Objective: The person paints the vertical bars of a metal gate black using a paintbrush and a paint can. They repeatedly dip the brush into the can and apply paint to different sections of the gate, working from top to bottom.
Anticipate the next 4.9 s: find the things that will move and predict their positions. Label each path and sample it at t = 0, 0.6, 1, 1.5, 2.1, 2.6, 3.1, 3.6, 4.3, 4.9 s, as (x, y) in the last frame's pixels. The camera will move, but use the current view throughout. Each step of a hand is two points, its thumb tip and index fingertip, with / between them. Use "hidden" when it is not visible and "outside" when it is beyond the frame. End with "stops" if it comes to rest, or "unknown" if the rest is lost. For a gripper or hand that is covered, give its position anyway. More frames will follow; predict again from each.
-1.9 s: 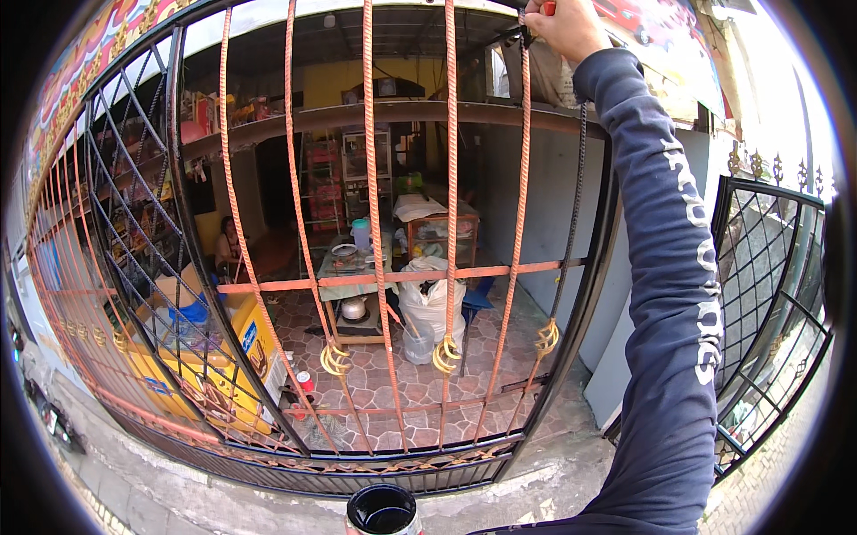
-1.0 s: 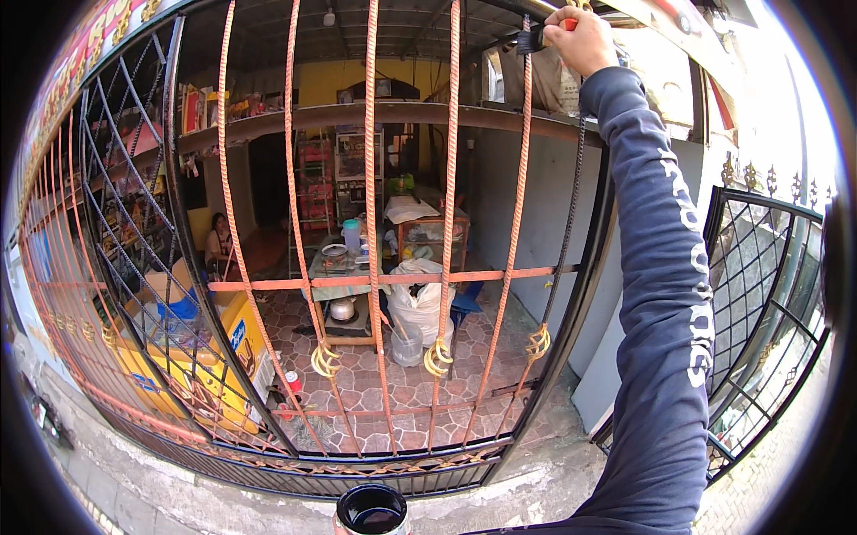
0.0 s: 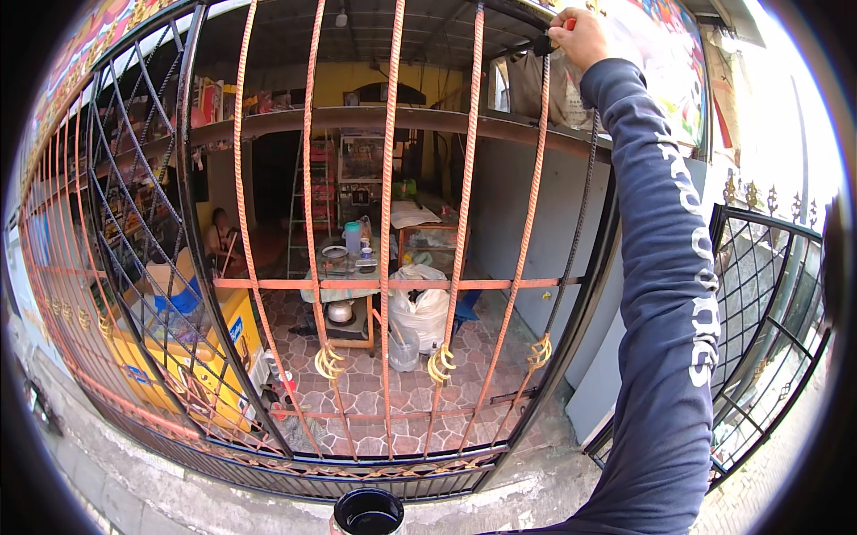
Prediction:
red-handled paintbrush: (554, 36) (561, 30) (545, 11) (596, 51) (579, 67) (578, 75) (586, 91) (587, 102) (565, 109) (566, 119)
right hand: (556, 30)/(557, 25) (558, 23)/(560, 20) (539, 17)/(543, 14) (591, 47)/(597, 45) (582, 69)/(586, 67) (586, 82)/(590, 78) (592, 96)/(596, 94) (597, 104)/(600, 102) (589, 117)/(587, 114) (590, 128)/(590, 124)

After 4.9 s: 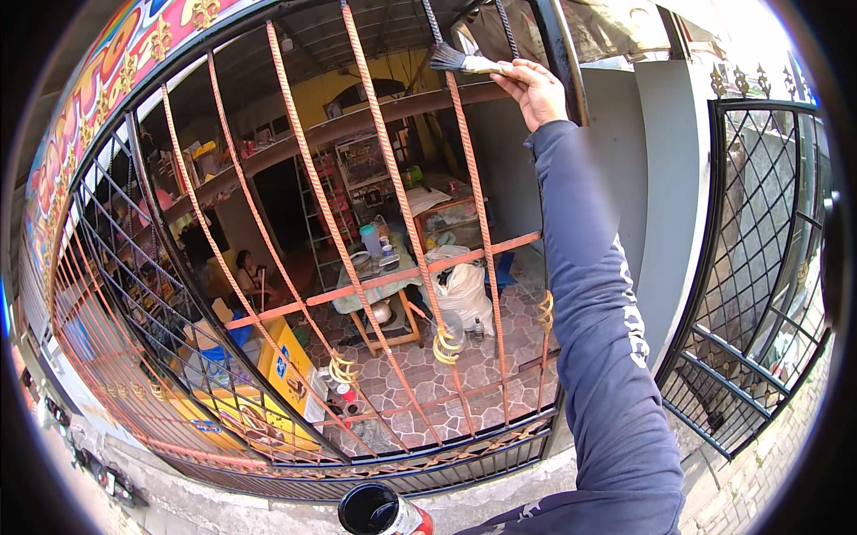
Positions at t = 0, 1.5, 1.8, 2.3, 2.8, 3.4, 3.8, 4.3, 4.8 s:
red-handled paintbrush: (483, 66) (423, 68) (431, 75) (448, 26) (436, 39) (457, 69) (445, 74) (427, 56) (425, 52)
open can of black paint: hidden hidden hidden (363, 502) (354, 499) (354, 507) (358, 500) (377, 501) (381, 504)
right hand: (512, 64)/(513, 60) (419, 93)/(416, 85) (432, 90)/(428, 85) (434, 24)/(442, 18) (429, 36)/(437, 29) (449, 63)/(455, 56) (440, 73)/(448, 67) (414, 63)/(422, 56) (414, 52)/(419, 44)

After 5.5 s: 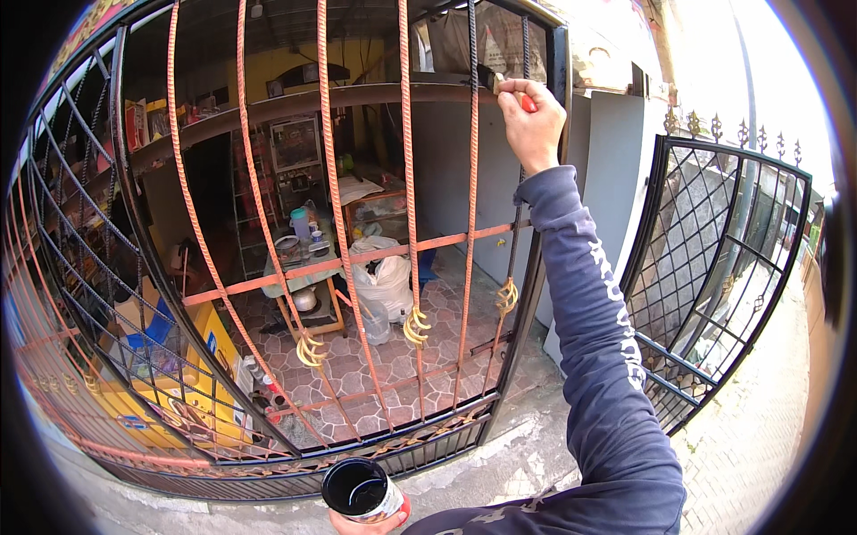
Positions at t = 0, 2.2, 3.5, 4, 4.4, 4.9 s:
red-handled paintbrush: (503, 87) (476, 115) (485, 118) (487, 102) (497, 80) (467, 120)
open can of black paint: (362, 492) hidden hidden (386, 509) (379, 509) (360, 502)
right hand: (505, 92)/(504, 85) (454, 141)/(456, 136) (477, 133)/(477, 129) (487, 107)/(490, 100) (488, 76)/(495, 70) (461, 136)/(459, 129)

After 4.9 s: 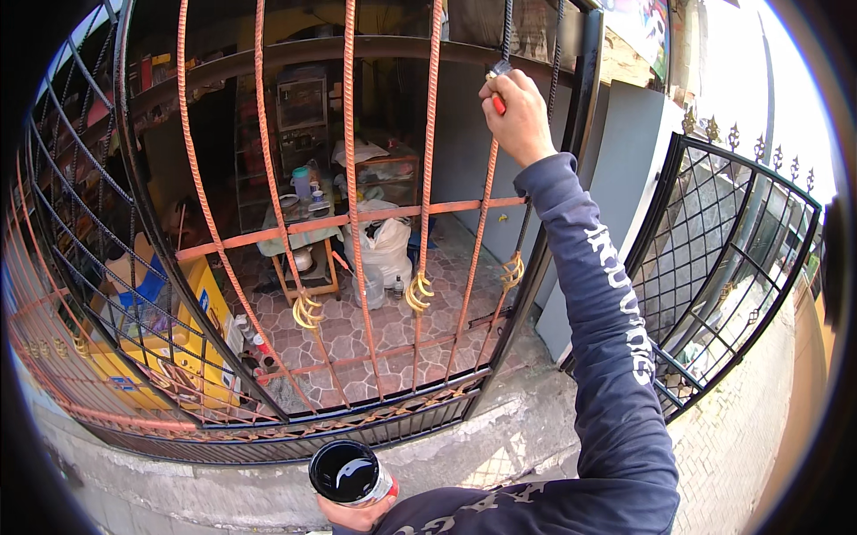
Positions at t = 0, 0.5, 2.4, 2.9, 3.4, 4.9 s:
red-handled paintbrush: (497, 84) (488, 83) (509, 96) (490, 100) (501, 152) (547, 127)
open can of black paint: (351, 476) (339, 472) hidden hidden (355, 477) (381, 472)
right hand: (488, 99)/(487, 92) (472, 108)/(471, 98) (471, 101)/(485, 94) (448, 103)/(458, 97) (499, 164)/(508, 161) (550, 134)/(556, 127)

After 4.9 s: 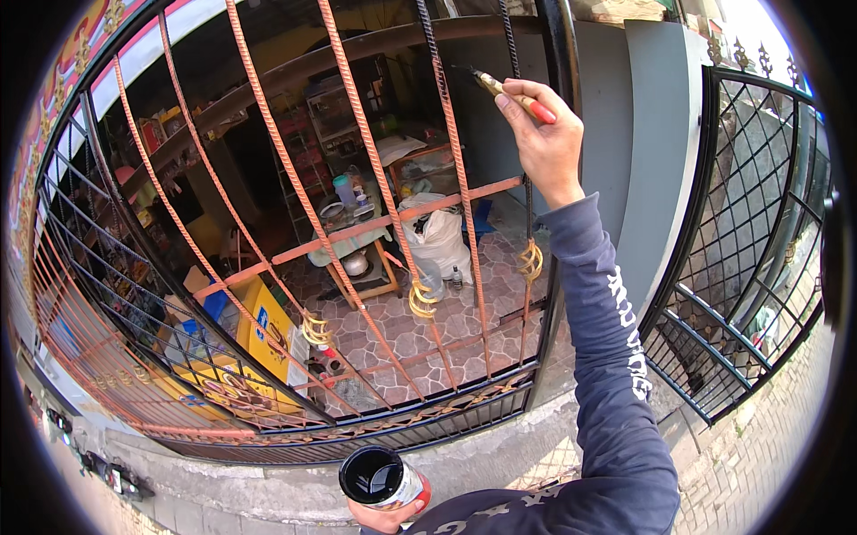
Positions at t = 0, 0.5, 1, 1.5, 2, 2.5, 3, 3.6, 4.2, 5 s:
red-handled paintbrush: (499, 91) (439, 87) (461, 78) (477, 70) (486, 98) (458, 107) (462, 108) (470, 120) (473, 140) (490, 146)
open can of black paint: (380, 480) (376, 479) (373, 478) (374, 482) (377, 482) (382, 479) (381, 478) (390, 477) (349, 481) (348, 474)
left hand: (418, 496)/(383, 466) (412, 496)/(380, 462) (410, 493)/(375, 459) (413, 497)/(376, 465) (415, 502)/(378, 469) (421, 499)/(384, 464) (424, 500)/(385, 465) (431, 498)/(392, 463) (386, 506)/(349, 462) (383, 499)/(348, 455)
right hand: (505, 98)/(511, 87) (434, 106)/(433, 98) (463, 81)/(467, 75) (480, 71)/(484, 67) (477, 115)/(482, 109) (458, 120)/(461, 115) (466, 116)/(470, 112) (475, 135)/(479, 128) (470, 154)/(472, 150) (488, 162)/(492, 158)

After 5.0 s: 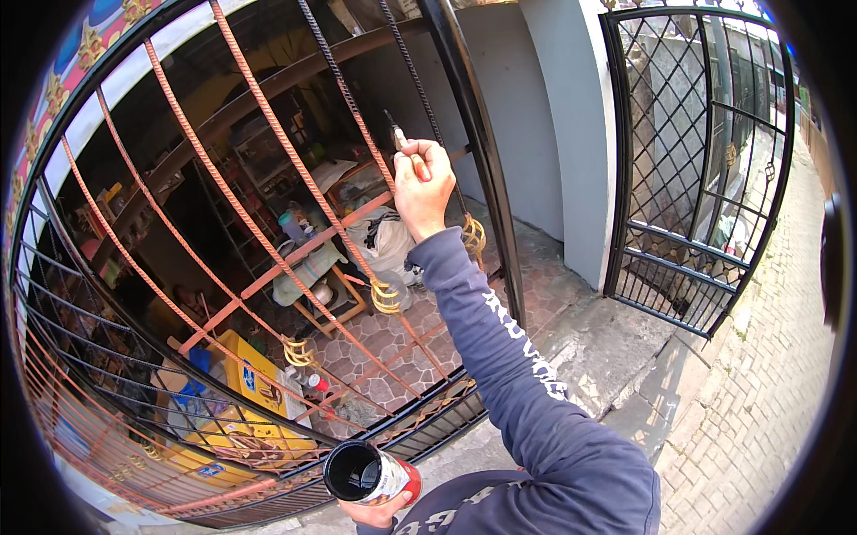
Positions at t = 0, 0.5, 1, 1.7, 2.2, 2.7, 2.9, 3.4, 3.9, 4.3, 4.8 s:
red-handled paintbrush: (402, 140) (389, 151) (419, 175) (478, 352) (390, 123) (388, 88) (343, 71) (357, 66) (355, 79) (340, 102) (339, 82)
open can of black paint: (367, 475) (383, 473) (394, 471) (377, 487) (369, 487) (379, 483) (379, 484) (375, 488) (373, 487) (359, 483) (362, 486)
left hand: (408, 490)/(361, 457) (425, 487)/(380, 460) (439, 483)/(383, 457) (412, 508)/(372, 475) (403, 502)/(356, 477) (405, 491)/(372, 470) (400, 487)/(373, 471) (411, 496)/(361, 482) (411, 493)/(354, 481) (399, 487)/(343, 475) (401, 493)/(354, 477)
right hand: (404, 154)/(407, 150) (398, 154)/(402, 151) (426, 189)/(433, 181) (517, 367)/(516, 355) (410, 112)/(412, 111) (395, 65)/(396, 69) (333, 51)/(340, 50) (349, 54)/(355, 51) (361, 72)/(364, 71) (336, 101)/(338, 92) (327, 70)/(336, 64)

